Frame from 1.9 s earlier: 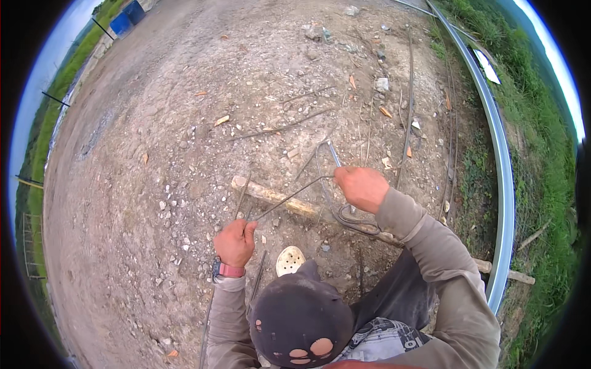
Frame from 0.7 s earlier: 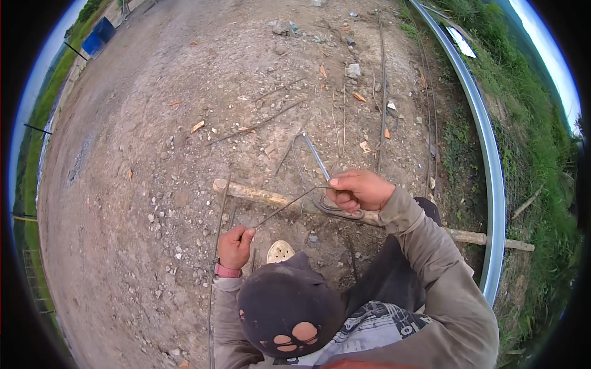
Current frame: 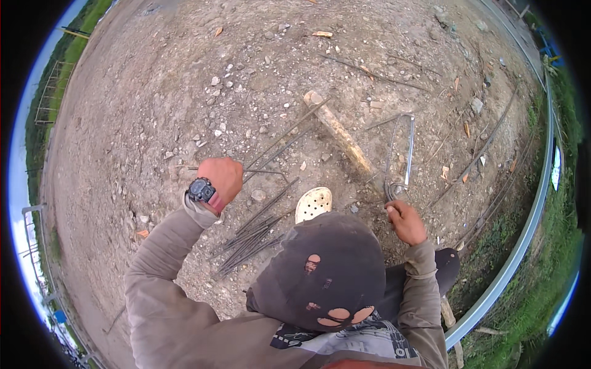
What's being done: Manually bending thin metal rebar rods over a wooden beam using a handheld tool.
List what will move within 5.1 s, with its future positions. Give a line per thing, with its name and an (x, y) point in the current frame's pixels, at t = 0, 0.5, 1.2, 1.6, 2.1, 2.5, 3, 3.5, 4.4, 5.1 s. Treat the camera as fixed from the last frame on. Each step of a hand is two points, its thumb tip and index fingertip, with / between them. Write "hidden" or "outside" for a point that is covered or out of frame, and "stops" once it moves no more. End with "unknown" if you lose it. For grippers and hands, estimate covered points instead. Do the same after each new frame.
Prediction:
short thin rebar piece with bent tip: (235, 170) (248, 178) (332, 190) (302, 174) (324, 139) (379, 102) (377, 88) (400, 99) (450, 126) (450, 126)
left hand: (233, 173)/(229, 175) (254, 181)/(253, 184) (296, 200)/(292, 197) (271, 177)/(267, 177) (303, 156)/(295, 160) (367, 120)/(358, 110) (357, 90)/(356, 85) (381, 107)/(378, 95) (436, 290)/(438, 274) outside/(327, 364)
right hand: (390, 208)/(389, 209) (385, 208)/(381, 206) (376, 193)/(366, 195) (379, 206)/(368, 212) (427, 221)/(425, 221) (440, 296)/(441, 296) (436, 331)/(434, 331) (439, 319)/(438, 316) (438, 326)/(439, 324) (351, 360)/(350, 351)

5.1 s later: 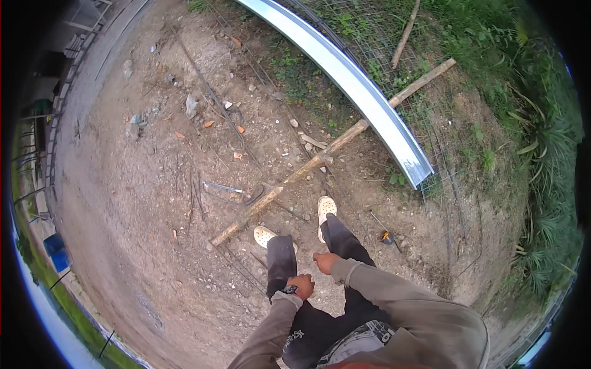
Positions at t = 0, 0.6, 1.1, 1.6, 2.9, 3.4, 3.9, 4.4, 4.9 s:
left hand: (314, 282)/(307, 280) (259, 285)/(258, 284) (218, 257)/(218, 248) (257, 277)/(255, 278) (347, 246)/(343, 248) (375, 267)/(377, 258) (409, 308)/(409, 300) (403, 301)/(404, 295) (481, 280)/(478, 282)
right hand: (319, 262)/(318, 258) (376, 258)/(372, 263) (393, 306)/(392, 306) (471, 343)/(470, 336) (420, 330)/(416, 327) (406, 341)/(402, 338) (398, 355)/(400, 351) (448, 330)/(445, 328) (474, 299)/(471, 298)

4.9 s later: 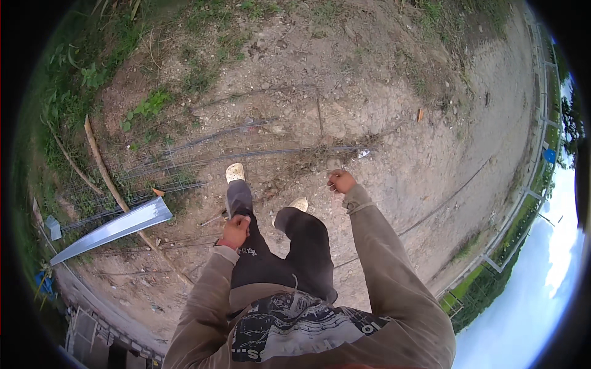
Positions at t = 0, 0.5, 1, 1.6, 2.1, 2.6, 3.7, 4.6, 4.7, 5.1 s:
long rebar rod with bent end: (235, 96) (249, 92) (251, 90) (260, 144) (256, 85) (250, 74) (358, 66) (447, 22) (472, 29) (494, 41)
left hand: (247, 220)/(248, 224) (280, 229)/(277, 231) (282, 226)/(279, 228) (331, 152)/(325, 163) (328, 103)/(317, 107) (325, 89)/(310, 96) (443, 84)/(425, 88) (481, 37)/(471, 45) (493, 47)/(484, 55) (510, 53)/(505, 62)
right hand: (329, 177)/(328, 177) (319, 128)/(322, 127) (323, 123)/(325, 124) (334, 179)/(330, 185) (388, 98)/(377, 103) (469, 121)/(470, 122) (455, 20)/(452, 21) outside (442, 1)/(441, 3) (472, 24)/(465, 23)

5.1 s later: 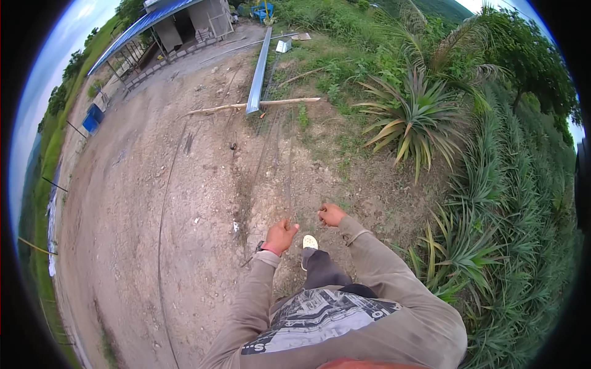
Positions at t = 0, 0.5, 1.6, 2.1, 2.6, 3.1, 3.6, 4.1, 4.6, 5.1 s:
long rebar rod with bent end: (291, 171) (275, 259) (259, 226) (270, 211) (259, 288) (253, 316) (275, 249) (268, 300) (267, 330) (272, 280)
left hand: (297, 228)/(286, 231) outside (233, 328)/(228, 337) (240, 342)/(235, 346) outside (246, 364)/(239, 368) outside outside (265, 365)/(267, 368) (260, 367)/outside
right hand: (319, 212)/(320, 214) (274, 226)/(271, 236) (255, 293)/(256, 299) (279, 197)/(274, 201) (249, 314)/(248, 315) (241, 336)/(242, 340) (287, 206)/(294, 208) (278, 242)/(277, 245) (257, 320)/(257, 326) (279, 213)/(277, 218)

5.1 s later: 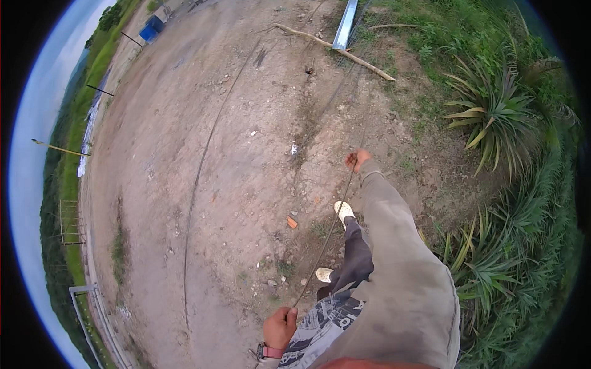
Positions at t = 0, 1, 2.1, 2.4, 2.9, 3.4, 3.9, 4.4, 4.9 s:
long rebar rod with bent end: (337, 217) (317, 274) (279, 296) (298, 288) (274, 284) (270, 308) (259, 337) outside (221, 266)
left hand: (295, 310)/(291, 314) (293, 320)/(289, 326) (252, 354)/(242, 358) (266, 341)/(260, 344) (233, 366)/outside (246, 358)/(240, 358) outside outside (216, 313)/(213, 318)
right hand: (357, 149)/(354, 153) (327, 230)/(324, 237) (280, 279)/(278, 283) (311, 238)/(307, 247) (306, 215)/(304, 217) (290, 269)/(299, 271) (323, 204)/(323, 207) (251, 271)/(251, 279) (225, 229)/(223, 229)

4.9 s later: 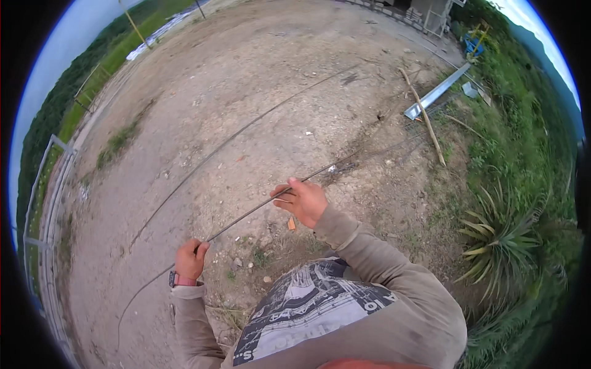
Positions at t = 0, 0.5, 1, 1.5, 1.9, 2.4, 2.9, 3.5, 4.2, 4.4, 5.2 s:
long rebar rod with bent end: (259, 207) (302, 134) (279, 119) (265, 108) (312, 85) (333, 68) (341, 63) (345, 64) (342, 65) (342, 65) hidden
long wooden pole: (424, 113) (424, 113) (424, 113) (424, 113) (424, 113) (424, 113) (424, 113) (424, 113) (418, 102) (416, 103) (383, 105)
left hand: (210, 246)/(201, 250) (229, 212)/(228, 219) (246, 133)/(242, 142) (255, 101)/(250, 106) (299, 81)/(297, 85) (317, 63)/(316, 66) (334, 57)/(333, 60) (357, 57)/(357, 58) (369, 81)/(369, 82) (365, 78)/(364, 79) (378, 83)/(379, 82)
right hand: (296, 178)/(290, 178) (333, 98)/(331, 98) (290, 86)/(293, 94) (351, 77)/(353, 82) (381, 96)/(383, 102) (366, 83)/(363, 86) (384, 67)/(383, 72) (403, 72)/(404, 74) (409, 93)/(415, 91) (409, 94)/(412, 92) (387, 95)/(387, 101)

